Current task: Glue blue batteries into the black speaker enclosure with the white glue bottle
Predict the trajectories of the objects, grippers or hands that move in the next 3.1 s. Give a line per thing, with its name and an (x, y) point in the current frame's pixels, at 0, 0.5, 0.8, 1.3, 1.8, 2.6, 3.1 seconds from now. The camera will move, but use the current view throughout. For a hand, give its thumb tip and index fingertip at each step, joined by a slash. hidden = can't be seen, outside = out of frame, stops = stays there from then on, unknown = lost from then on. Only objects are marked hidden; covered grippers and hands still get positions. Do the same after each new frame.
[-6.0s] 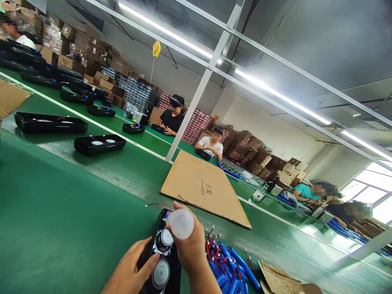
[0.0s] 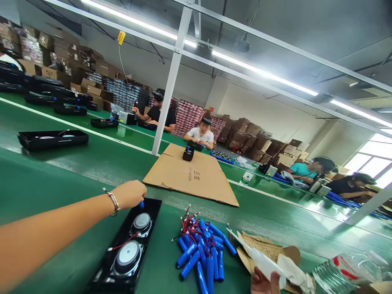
white glue bottle: (266, 265) (266, 261) (240, 244) (205, 231) (151, 211) (131, 204) (132, 206)
left hand: (142, 198)/(141, 201) (150, 202)/(145, 202) (147, 205)/(143, 204) (130, 191)/(130, 183) (122, 231)/(130, 217) stops
right hand: (275, 270)/(267, 261) (273, 265)/(264, 254) (248, 251)/(240, 234) (203, 240)/(214, 221) (142, 219)/(160, 199) (130, 211)/(132, 193) (131, 211)/(132, 194)

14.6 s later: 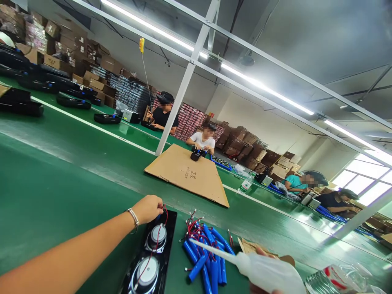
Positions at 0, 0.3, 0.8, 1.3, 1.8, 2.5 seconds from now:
white glue bottle: hidden (233, 257) (185, 222) (168, 212) (161, 210) (163, 214)
black speaker enclosure: (152, 256) (152, 256) (148, 251) (147, 247) (145, 247) (143, 247)
left hand: (165, 209)/(159, 212) (152, 206)/(152, 205) (148, 230)/(150, 226) (148, 232)/(149, 228) stops

